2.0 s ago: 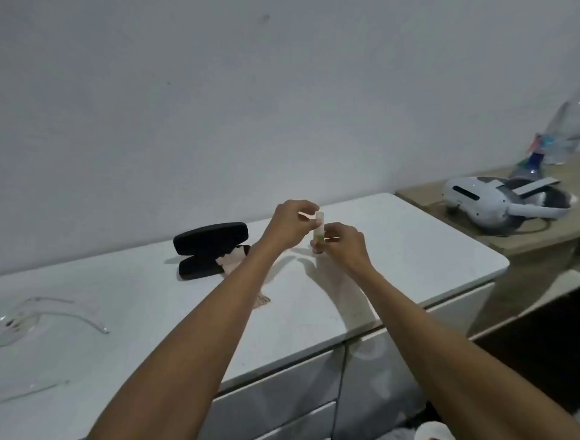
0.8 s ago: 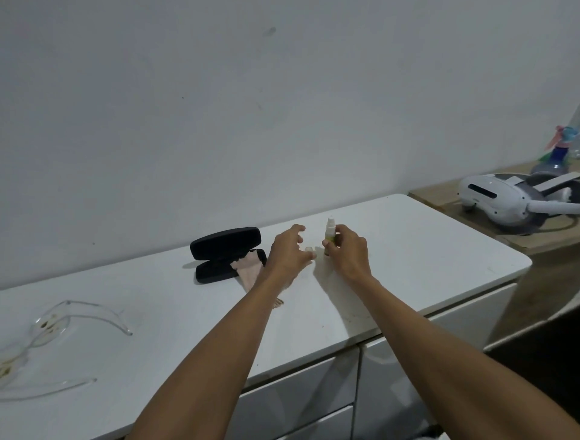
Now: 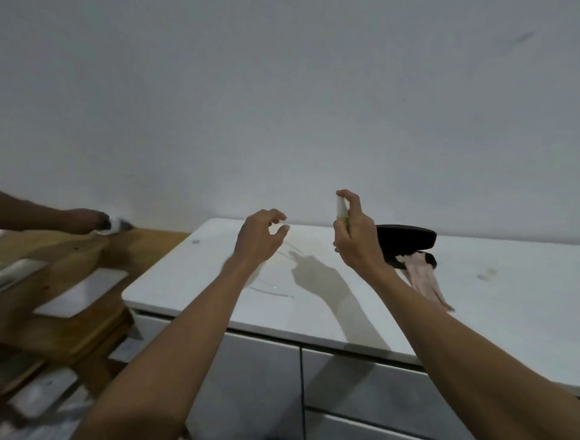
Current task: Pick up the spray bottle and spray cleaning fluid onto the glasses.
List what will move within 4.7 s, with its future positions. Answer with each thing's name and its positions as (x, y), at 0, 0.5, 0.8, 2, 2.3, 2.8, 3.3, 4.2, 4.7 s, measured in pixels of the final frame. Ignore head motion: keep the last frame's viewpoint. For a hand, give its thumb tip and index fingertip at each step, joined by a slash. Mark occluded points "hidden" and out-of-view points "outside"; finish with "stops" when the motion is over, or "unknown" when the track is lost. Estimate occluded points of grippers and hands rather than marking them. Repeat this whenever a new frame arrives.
small spray bottle with green label: (342, 218) (303, 224) (318, 222) (315, 235) (309, 228) (306, 226) (288, 224) (321, 228) (307, 220)
clear-framed glasses: (276, 249) (249, 258) (250, 254) (272, 218) (277, 214) (275, 214) (283, 212) (265, 202) (272, 204)
left hand: (286, 227)/(284, 222) (235, 277)/(240, 260) (231, 258)/(236, 254) (245, 222)/(243, 218) (249, 218)/(245, 213) (250, 216)/(246, 210) (255, 215)/(252, 210) (237, 209)/(232, 204) (243, 209)/(238, 204)
right hand: (344, 225)/(337, 195) (307, 232)/(297, 202) (322, 229)/(312, 200) (308, 235)/(306, 215) (306, 223)/(302, 206) (305, 220)/(302, 204) (286, 221)/(281, 198) (324, 216)/(319, 204) (307, 208)/(303, 200)

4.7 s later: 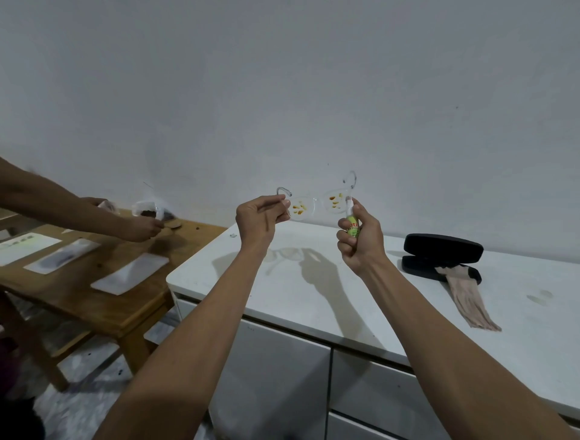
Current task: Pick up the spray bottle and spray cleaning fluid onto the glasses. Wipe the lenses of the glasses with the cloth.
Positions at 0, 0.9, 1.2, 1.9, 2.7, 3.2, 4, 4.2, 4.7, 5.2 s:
small spray bottle with green label: (351, 221) (327, 230) (358, 230) (570, 282) (577, 296) outside stops
clear-framed glasses: (317, 203) (330, 203) (331, 204) (433, 243) (434, 243) (412, 234) (386, 229) (385, 228) (392, 221) (388, 226)
pale pink cleaning cloth: (469, 297) (469, 297) (469, 297) (469, 297) (469, 297) (463, 287) (413, 245) (409, 244) (401, 239) (410, 247)
left hand: (287, 206)/(283, 202) (298, 207)/(294, 203) (300, 208)/(297, 205) (399, 237)/(395, 234) (399, 239)/(395, 235) (378, 232)/(374, 228) (352, 227)/(349, 223) (353, 225)/(349, 220) (360, 221)/(357, 215) (355, 222)/(353, 218)
right hand: (350, 210)/(347, 202) (326, 215)/(322, 209) (360, 219)/(353, 218) (558, 277)/(572, 268) (539, 265)/(543, 249) (471, 312)/(455, 303) (428, 222)/(427, 224) (415, 221)/(414, 222) (421, 217)/(422, 214) (409, 228)/(414, 227)

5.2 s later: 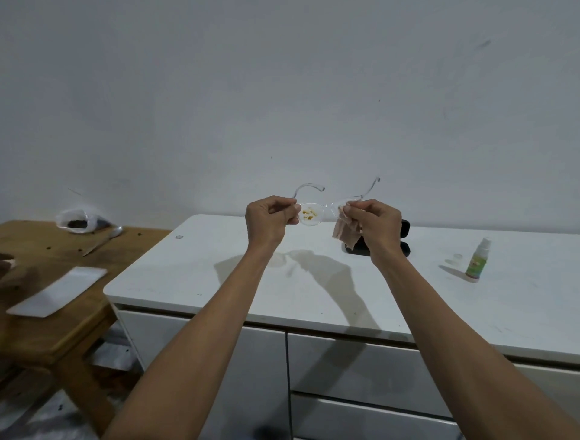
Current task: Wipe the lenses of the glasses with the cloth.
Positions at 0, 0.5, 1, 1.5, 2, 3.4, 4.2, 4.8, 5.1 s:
clear-framed glasses: (326, 210) (333, 201) (324, 212) (327, 203) (318, 220) (333, 216) (324, 221) (330, 214) (318, 215)
pale pink cleaning cloth: (347, 228) (338, 207) (344, 223) (334, 210) (343, 238) (345, 222) (343, 236) (344, 227) (335, 233)
left hand: (296, 209)/(294, 206) (304, 203)/(301, 200) (293, 214)/(292, 210) (300, 204)/(297, 201) (288, 220)/(285, 217) (303, 221)/(301, 218) (293, 225)/(293, 223) (301, 217)/(299, 215) (288, 218)/(285, 215)
right hand: (344, 211)/(349, 210) (343, 188)/(347, 187) (346, 204)/(348, 202) (337, 190)/(341, 190) (335, 222)/(339, 221) (350, 203)/(351, 204) (340, 219)/(341, 222) (348, 204)/(349, 206) (337, 219)/(335, 226)

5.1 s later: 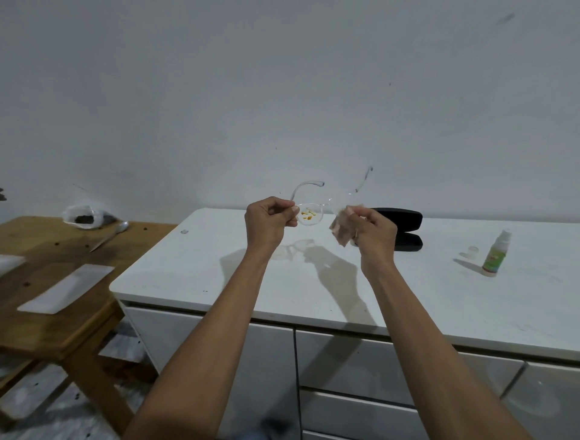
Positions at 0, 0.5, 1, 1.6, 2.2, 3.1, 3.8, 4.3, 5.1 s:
pale pink cleaning cloth: (343, 227) (307, 227) (310, 229) (306, 222) (309, 232) (306, 231) (295, 234) (303, 221) (297, 243)
left hand: (294, 212)/(291, 209) (301, 211)/(299, 210) (299, 211)/(297, 211) (299, 208)/(298, 207) (293, 210)/(293, 209) (293, 209)/(294, 208) (288, 212)/(289, 211) (294, 209)/(296, 208) (285, 220)/(287, 220)
right hand: (346, 213)/(344, 220) (314, 212)/(314, 209) (307, 209)/(306, 210) (315, 204)/(311, 202) (314, 214)/(305, 205) (315, 208)/(310, 206) (300, 217)/(298, 213) (311, 204)/(308, 203) (301, 221)/(300, 222)

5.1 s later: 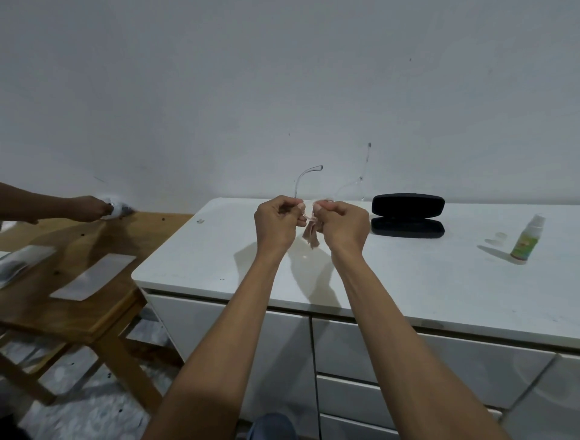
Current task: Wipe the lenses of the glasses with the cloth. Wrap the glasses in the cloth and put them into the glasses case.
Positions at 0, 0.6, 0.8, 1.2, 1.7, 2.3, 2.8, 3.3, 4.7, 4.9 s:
clear-framed glasses: (332, 200) (322, 206) (319, 206) (274, 210) (265, 227) stops
pale pink cleaning cloth: (312, 231) (295, 230) (298, 234) (328, 226) (335, 231) (370, 214) (402, 204) (404, 203) (404, 207) (405, 211)
left hand: (299, 208)/(301, 207) (286, 208)/(288, 206) (283, 207)/(284, 206) (250, 218)/(253, 211) (237, 240)/(242, 233) (347, 198)/(340, 199) (390, 177)/(393, 176) (392, 163)/(394, 163) (411, 157)/(407, 168) (409, 165)/(404, 168)
right hand: (316, 208)/(315, 209) (301, 216)/(300, 215) (299, 221)/(300, 218) (337, 210)/(338, 210) (340, 216)/(340, 215) (365, 185)/(362, 185) (407, 173)/(407, 175) (422, 181)/(410, 179) (413, 163)/(408, 167) (413, 167)/(408, 168)

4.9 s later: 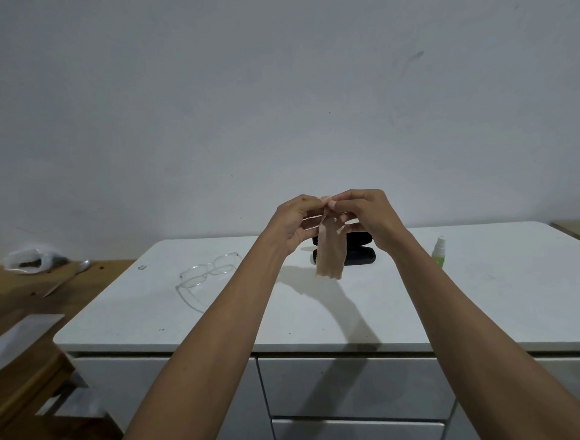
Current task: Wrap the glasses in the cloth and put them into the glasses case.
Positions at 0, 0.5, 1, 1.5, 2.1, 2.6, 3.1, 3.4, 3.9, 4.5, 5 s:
pale pink cleaning cloth: (331, 244) (331, 233) (325, 238) (322, 282) (324, 302) (323, 300) (322, 299) (322, 299) (320, 299) (322, 303) (318, 310)
left hand: (329, 203)/(326, 206) (302, 208)/(295, 205) (294, 217)/(292, 213) (295, 278)/(297, 274) (298, 283)/(298, 289) (292, 274)/(295, 277) (307, 295)/(308, 294) (310, 326)/(307, 316) (309, 313)/(306, 314) (312, 330)/(305, 308) (190, 301)/(216, 287)
right hand: (333, 205)/(329, 206) (353, 198)/(352, 200) (356, 206)/(357, 205) (357, 277)/(351, 279) (354, 276)/(354, 281) (350, 272)/(348, 273) (335, 301)/(339, 301) (354, 324)/(346, 323) (342, 319)/(340, 316) (354, 329)/(339, 304) (276, 294)/(263, 277)

